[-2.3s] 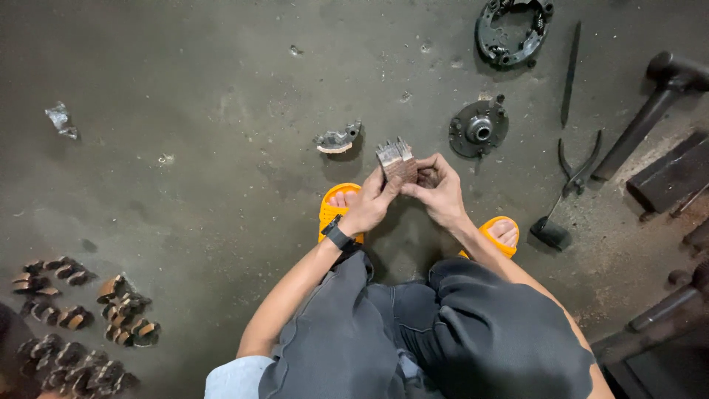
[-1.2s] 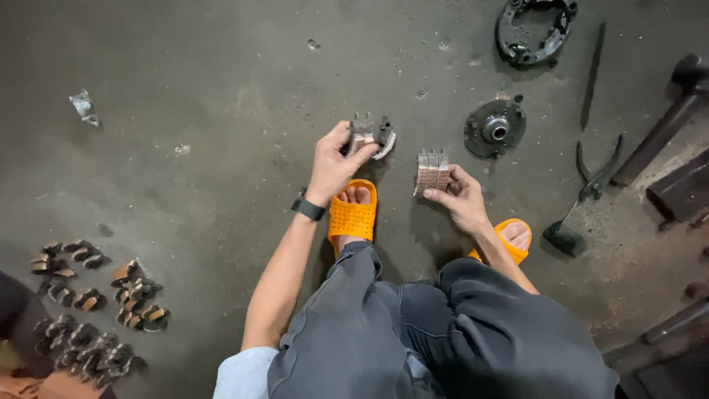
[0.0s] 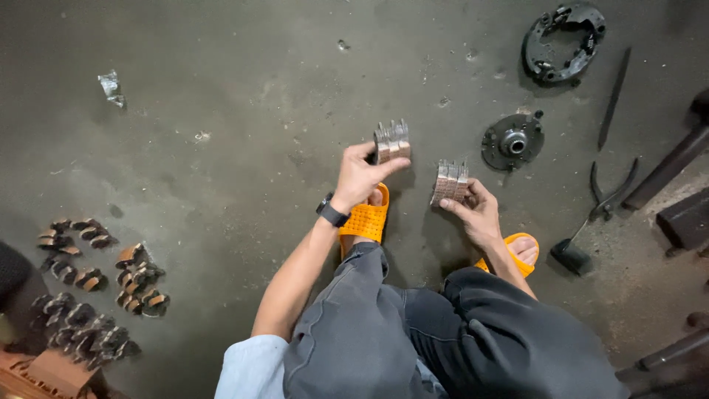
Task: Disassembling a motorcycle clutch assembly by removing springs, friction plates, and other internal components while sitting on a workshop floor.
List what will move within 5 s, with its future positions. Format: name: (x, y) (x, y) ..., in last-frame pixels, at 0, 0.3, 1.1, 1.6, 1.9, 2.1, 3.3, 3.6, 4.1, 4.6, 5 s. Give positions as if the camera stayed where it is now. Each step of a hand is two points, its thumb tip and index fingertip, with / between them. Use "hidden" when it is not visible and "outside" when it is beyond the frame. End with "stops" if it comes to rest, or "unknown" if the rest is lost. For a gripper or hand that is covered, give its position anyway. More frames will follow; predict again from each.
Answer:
tan-lined clutch shoe: (382, 144) (366, 107) (418, 156) (454, 79) (443, 43) (437, 21) (392, 68) stops
tan-lined clutch shoe: (392, 142) (377, 105) (435, 155) (462, 80) (500, 14) (473, 18) (473, 18) (473, 18) (473, 18) (473, 18) (495, 23)
tan-lined clutch shoe: (441, 183) (444, 179) (441, 158) (461, 85) (469, 45) (473, 25) stops
tan-lined clutch shoe: (451, 184) (454, 180) (452, 159) (465, 88) (470, 51) (472, 32) stops
tan-lined clutch shoe: (461, 185) (464, 182) (465, 159) (491, 147) (482, 181) (474, 187) (412, 145) (397, 100) (385, 85) stops
tan-lined clutch shoe: (402, 140) (385, 105) (388, 89) (388, 89) (388, 89) (387, 100) (386, 155) (360, 156) (377, 168) (398, 100) (368, 73)
left hand: (415, 158)/(396, 161) (378, 120)/(368, 111) (444, 177)/(439, 161) (451, 98)/(452, 78) (485, 32)/outside (433, 38)/outside (382, 121)/(391, 155) (334, 129)/(372, 148) (348, 127)/(401, 157) (388, 115)/(382, 66) (404, 97)/(402, 54)
right hand: (438, 203)/(449, 184) (440, 199)/(452, 182) (442, 182)/(453, 162) (469, 162)/(487, 149) (464, 197)/(474, 185) (458, 203)/(467, 190) (414, 156)/(423, 135) (409, 104)/(411, 88) (381, 178)/(369, 146) (415, 89)/(422, 80) (506, 40)/(527, 6)

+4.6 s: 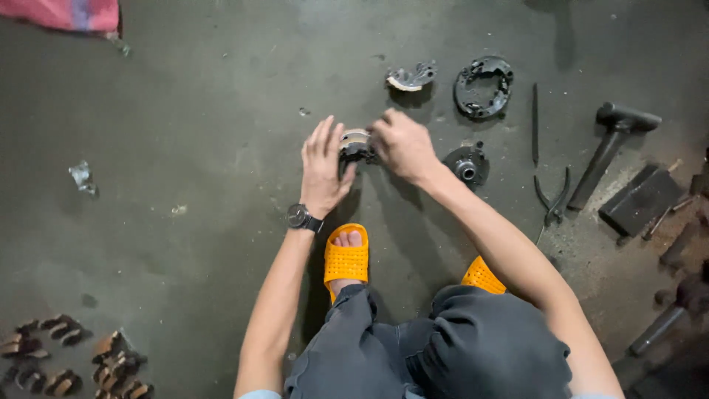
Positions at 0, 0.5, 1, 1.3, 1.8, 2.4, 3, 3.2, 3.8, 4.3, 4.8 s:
round clutch hub plate: (466, 167) (466, 167) (466, 167) (473, 171) (450, 164) (443, 162) (429, 160) (428, 160) (430, 155) (432, 157) (425, 159)
tan-lined clutch shoe: (410, 78) (425, 81) (490, 230) (505, 203) (471, 190) (454, 201) hidden hidden hidden hidden (391, 167)
tan-lined clutch shoe: (410, 84) (410, 84) (410, 84) (410, 84) (410, 84) (410, 84) (399, 85) (411, 94) (452, 185) (444, 185) (436, 199)
tan-lined clutch shoe: (359, 149) (327, 130) stops
left hand: (353, 163)/(340, 125) (363, 147)/(355, 113) (487, 222)/(480, 215) (477, 182)/(481, 170) (455, 176)/(464, 166) (451, 176)/(452, 162) (420, 181)/(425, 168) (411, 168)/(417, 163) (428, 164)/(430, 156) (435, 168)/(432, 158) (434, 168)/(435, 161)
right hand: (372, 139)/(376, 131) (435, 93)/(445, 68) (486, 235)/(508, 213) (504, 204)/(517, 184) (474, 201)/(478, 180) (454, 211)/(463, 199) (420, 94)/(411, 64) (424, 106)/(425, 84) (456, 188)/(463, 170) (438, 193)/(455, 169) (451, 163)/(465, 148)

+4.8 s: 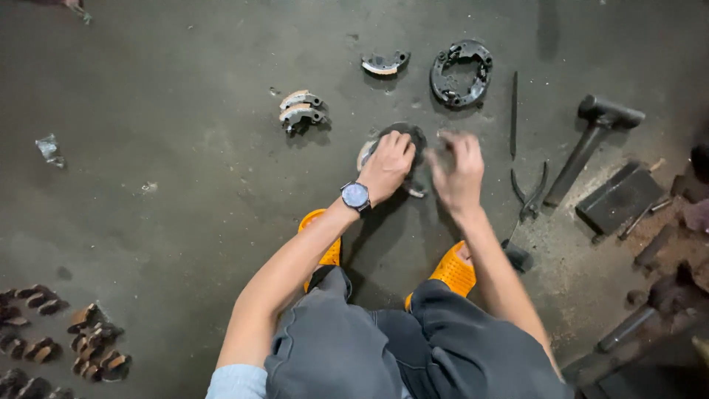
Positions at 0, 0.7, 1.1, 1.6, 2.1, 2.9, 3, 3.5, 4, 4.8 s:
round clutch hub plate: (401, 146) (402, 154) (408, 155) (403, 153) (404, 157) (400, 158) (399, 158) (405, 161) stops
tan-lined clutch shoe: (366, 153) (379, 128) (384, 131) (380, 130) (380, 134) (381, 134) (381, 134) (381, 136) (431, 162) (430, 174)
tan-lined clutch shoe: (413, 188) hidden hidden hidden hidden hidden hidden hidden (372, 134) (399, 140)
tan-lined clutch shoe: (384, 65) (422, 187) (432, 179) (428, 178) (425, 185) (422, 188) (422, 188) (426, 187) (378, 198) hidden
small black rubber damper: (457, 134) (457, 134) (457, 134) (457, 134) (457, 134) (412, 149) (412, 149) hidden hidden hidden
left hand: (410, 156)/(411, 149) (414, 182)/(416, 180) (410, 164)/(410, 150) (407, 167)/(403, 153) (405, 170)/(403, 157) (404, 170)/(403, 157) (404, 170)/(404, 157) (403, 172)/(405, 160) (411, 159)/(434, 142) (411, 176)/(386, 146)
right hand: (424, 151)/(438, 136) (417, 195)/(427, 172) (433, 184)/(439, 164) (430, 189)/(440, 174) (458, 158)/(464, 144) (416, 155)/(416, 147) (417, 154)/(416, 148) (442, 195)/(440, 146) (495, 122)/(501, 112) (423, 156)/(426, 150)

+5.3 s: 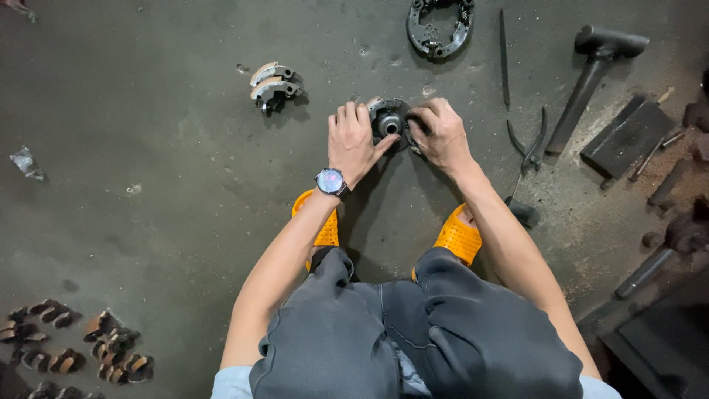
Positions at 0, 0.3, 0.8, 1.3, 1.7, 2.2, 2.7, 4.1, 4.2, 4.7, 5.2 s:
round clutch hub plate: (390, 125) (390, 125) (394, 124) (397, 125) (400, 137) stops
dark ring of worn clutch shoes: (440, 24) (440, 24) (440, 24) (440, 24) (440, 24) (439, 24) (443, 23) (451, 89) (453, 111) (461, 118) (456, 123)
tan-lined clutch shoe: (415, 146) (414, 146) (403, 151) (393, 156) (385, 159) stops
tan-lined clutch shoe: (382, 105) (386, 105) (414, 112) (417, 146) (420, 172) stops
tan-lined clutch shoe: hidden hidden hidden (407, 101) (390, 113) stops
left hand: (394, 141)/(362, 112) (392, 139)/(367, 102) (391, 140)/(385, 97) (392, 137)/(386, 97) (384, 162)/(365, 153) (423, 2)/outside (434, 6)/outside (431, 83)/(447, 71) (430, 99)/(455, 89) (462, 123)/(458, 111) (459, 119)/(453, 117)
right hand: (409, 119)/(409, 112) (411, 122)/(412, 104) (433, 113)/(438, 102) (413, 104)/(416, 100) (442, 90)/(440, 78) (461, 35)/(461, 37) outside (475, 100)/(481, 84) (477, 122)/(477, 102) (478, 114)/(492, 100) (477, 116)/(488, 97)

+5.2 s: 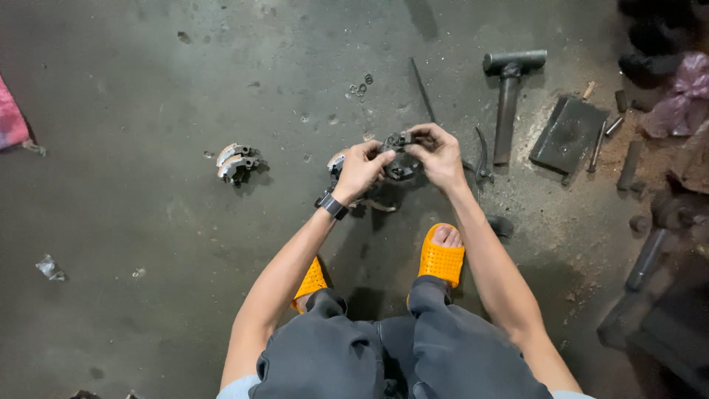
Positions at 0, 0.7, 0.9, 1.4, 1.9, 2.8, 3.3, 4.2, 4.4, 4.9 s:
dark ring of worn clutch shoes: (399, 155) (408, 147) (407, 134) hidden hidden hidden hidden hidden hidden hidden
worn dark clutch shoe: hidden hidden hidden hidden (364, 120) (307, 96) (288, 94) stops
worn dark clutch shoe: hidden hidden hidden (353, 103) (350, 98) (350, 98) (344, 98) (355, 114) (354, 109) (332, 108)
left hand: (392, 153)/(389, 152) (397, 152)/(399, 148) (395, 144)/(392, 133) (351, 123)/(344, 100) (367, 135)/(364, 123) (313, 99)/(307, 88) (349, 109)/(337, 97) (362, 113)/(357, 107) (359, 112)/(353, 107) (335, 112)/(331, 105)
right hand: (404, 147)/(408, 130) (435, 146)/(419, 154) (421, 144)/(430, 134) (406, 142)/(412, 127) (391, 142)/(390, 136) (399, 107)/(402, 98) (408, 146)/(408, 139) (376, 102)/(375, 97) (363, 102)/(368, 95) (366, 91)/(370, 87)

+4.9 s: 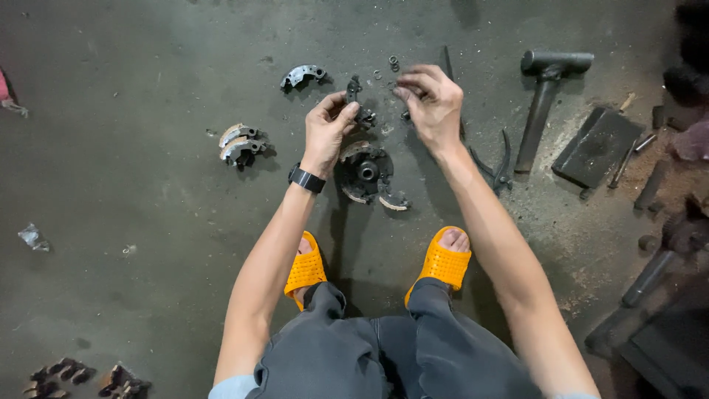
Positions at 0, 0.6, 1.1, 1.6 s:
worn dark clutch shoe: (353, 100) (364, 109) (351, 118) (375, 159)
left hand: (356, 104)/(351, 95) (364, 116)/(360, 104) (347, 125)/(340, 117) (373, 166)/(374, 144)
right hand: (395, 86)/(399, 81) (381, 121)/(384, 121) (428, 93)/(432, 79) (512, 192)/(513, 191)

